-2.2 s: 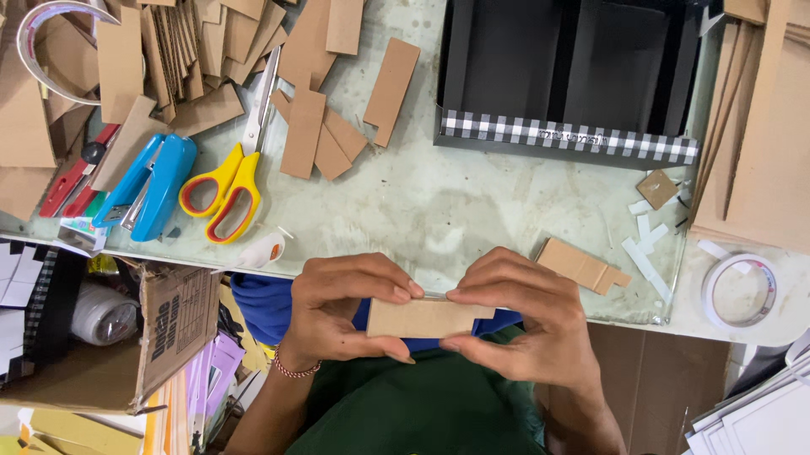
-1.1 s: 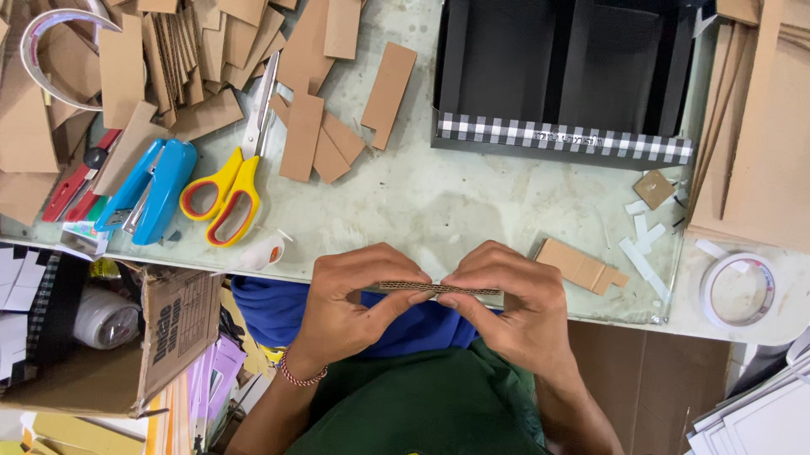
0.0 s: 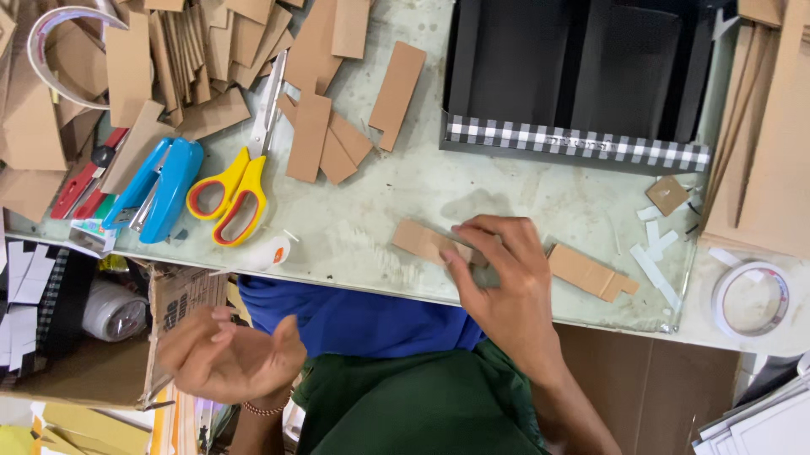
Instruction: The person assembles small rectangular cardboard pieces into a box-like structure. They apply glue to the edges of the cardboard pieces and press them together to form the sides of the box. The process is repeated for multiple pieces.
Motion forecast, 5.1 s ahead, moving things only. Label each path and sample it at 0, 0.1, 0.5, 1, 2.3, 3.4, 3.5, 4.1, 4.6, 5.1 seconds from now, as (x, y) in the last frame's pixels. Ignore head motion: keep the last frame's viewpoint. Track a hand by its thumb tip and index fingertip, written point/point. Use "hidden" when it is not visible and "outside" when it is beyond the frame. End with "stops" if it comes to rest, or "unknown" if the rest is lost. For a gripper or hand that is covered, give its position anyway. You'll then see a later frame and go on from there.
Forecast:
small white glue bottle: (267, 254) (267, 254) (266, 259) (346, 288) (439, 304) (361, 282) (365, 286) (393, 306) (305, 277) (276, 262)
left hand: (287, 317)/(223, 334) (308, 302)/(210, 296) (283, 249)/(272, 237) (353, 294)/(344, 269) (453, 306)/(445, 290) (379, 273)/(369, 264) (384, 278)/(374, 270) (414, 305)/(404, 290) (306, 278)/(297, 248) (298, 252)/(287, 237)
right hand: (445, 252)/(455, 234) (425, 270)/(451, 229) (416, 256)/(431, 231) (435, 289)/(463, 249) (468, 280)/(484, 253) (461, 280)/(481, 256) (463, 279)/(482, 256) (461, 279)/(482, 255) (467, 276)/(482, 244) (583, 291)/(604, 258)

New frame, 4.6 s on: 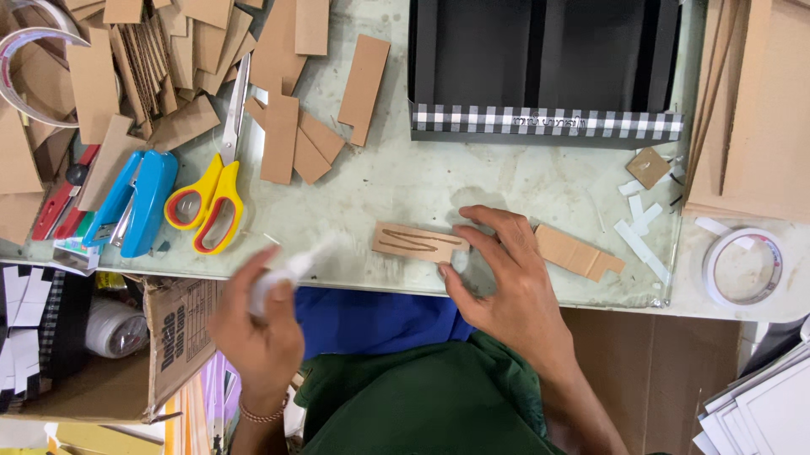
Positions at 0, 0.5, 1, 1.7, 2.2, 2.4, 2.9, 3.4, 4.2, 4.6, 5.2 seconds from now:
layered notched cardboard stack: (416, 243) (415, 245) (415, 245) hidden hidden hidden (409, 254) hidden hidden (412, 290) (416, 281)
creased notched cardboard piece: (576, 253) (568, 254) (491, 259) (406, 245) (405, 243) (408, 244) (410, 250) (412, 279) (413, 278) (411, 286) (416, 290)
small white glue bottle: (281, 279) (251, 267) stops
left hand: (280, 281)/(270, 252) (271, 255)/(259, 241) (282, 374)/(228, 357) (372, 276)/(335, 238) (377, 273)/(340, 238) (378, 276)/(340, 237) (367, 279)/(339, 242) (382, 282)/(378, 265) (377, 284)/(380, 261) (404, 320)/(380, 254) (392, 291)/(384, 281)
right hand: (441, 265)/(453, 232) (561, 271)/(579, 235) (480, 277)/(496, 250) (400, 259)/(411, 234) (397, 257)/(410, 231) (407, 269)/(414, 228) (419, 267)/(420, 238) (420, 290)/(418, 262) (435, 291)/(439, 265) (434, 299)/(435, 270) (414, 327)/(430, 259)

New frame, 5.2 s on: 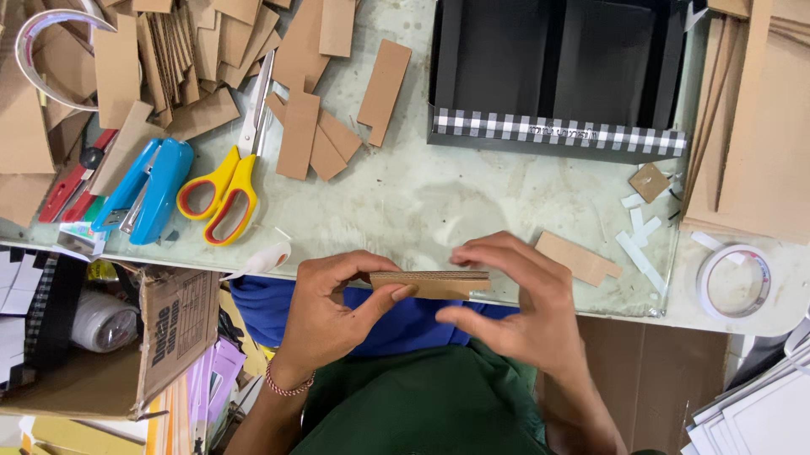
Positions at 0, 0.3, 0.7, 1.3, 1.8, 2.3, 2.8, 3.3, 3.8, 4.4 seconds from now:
layered notched cardboard stack: (430, 278) (434, 282) (431, 275) hidden hidden (425, 297) (434, 294) (436, 289) (431, 279) (434, 288)
left hand: (410, 285)/(401, 276) (415, 293)/(405, 283) (408, 282)/(401, 274) (413, 308)/(413, 260) (423, 321)/(415, 278) (420, 306)/(418, 278) (413, 296)/(418, 285) (426, 295)/(422, 283) (413, 287)/(410, 270) (406, 279)/(412, 272)
right hand: (432, 320)/(451, 254) (450, 293)/(453, 278) (480, 274)/(464, 259) (466, 295)/(472, 275) (477, 297)/(478, 272) (469, 315)/(456, 271) (448, 300)/(446, 278) (451, 295)/(451, 279) (454, 291)/(454, 270) (465, 295)/(465, 269)

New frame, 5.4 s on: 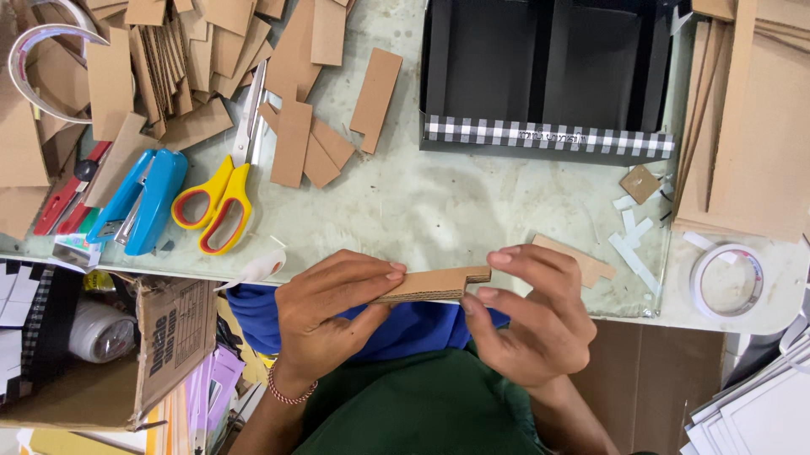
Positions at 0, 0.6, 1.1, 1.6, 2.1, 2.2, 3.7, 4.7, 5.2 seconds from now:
left hand: (392, 284)/(400, 280) (405, 294)/(407, 290) (407, 298)/(405, 292) (410, 300)/(407, 289) (408, 299)/(409, 293) stops
right hand: (465, 291)/(482, 296) (476, 285)/(483, 298) (475, 286)/(481, 300) (476, 284)/(481, 299) (477, 285)/(483, 300) (479, 284)/(486, 302) stops

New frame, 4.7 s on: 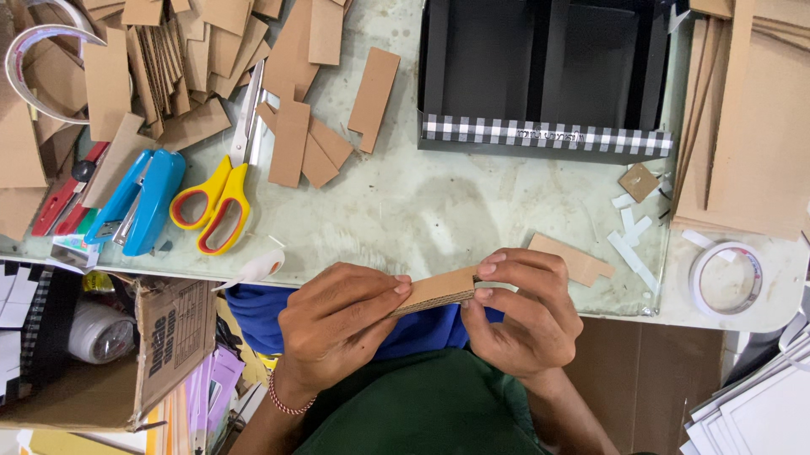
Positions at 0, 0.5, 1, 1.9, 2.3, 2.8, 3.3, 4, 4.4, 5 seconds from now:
layered notched cardboard stack: (432, 296) (433, 295) (433, 294) (442, 286) (426, 243) (424, 233) stops
creased notched cardboard piece: (433, 287) (434, 286) (434, 286) (443, 278) (426, 242) (424, 233) stops
pale notched cardboard piece: (570, 259) (570, 259) (570, 259) (570, 259) (572, 257) (566, 250) (560, 210) (545, 211) stops
small white glue bottle: (261, 265) (261, 265) (261, 265) (261, 265) (261, 265) (261, 265) (261, 265) (375, 284) (398, 281) (403, 280)
left hand: (403, 298)/(406, 296) (410, 297)/(408, 295) (407, 297)/(408, 293) (420, 299)/(420, 284) (408, 258)/(409, 240) (376, 299)/(360, 288) (300, 276)/(204, 262) (401, 290)/(381, 268) (424, 283)/(409, 265) (427, 281)/(413, 262)
right hand: (477, 283)/(485, 296) (481, 281)/(489, 299) (477, 281)/(488, 295) (476, 280)/(495, 284) (555, 255)/(576, 236) (578, 272)/(588, 251) (562, 236)/(576, 224) (446, 247)/(454, 211) (445, 255)/(467, 222) (445, 256)/(467, 224)

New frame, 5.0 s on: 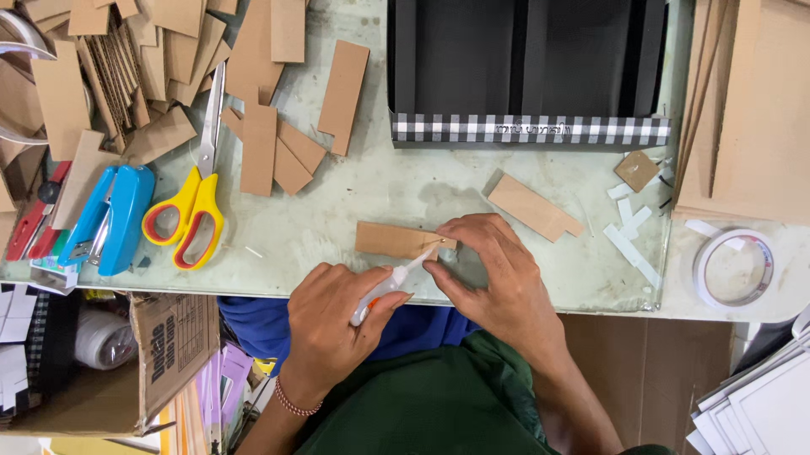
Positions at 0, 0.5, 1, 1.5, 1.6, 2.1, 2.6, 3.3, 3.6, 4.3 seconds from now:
small white glue bottle: (378, 293) (323, 295) (361, 302) (364, 312) (366, 312) (326, 309) (371, 304) (310, 308) (312, 297) (294, 299)
left hand: (404, 293)/(388, 274) (347, 289)/(330, 274) (389, 301)/(371, 281) (392, 309)/(373, 290) (392, 309)/(376, 290) (353, 301)/(333, 286) (397, 300)/(381, 283) (331, 296)/(316, 287) (335, 286)/(317, 276) (305, 291)/(297, 275)

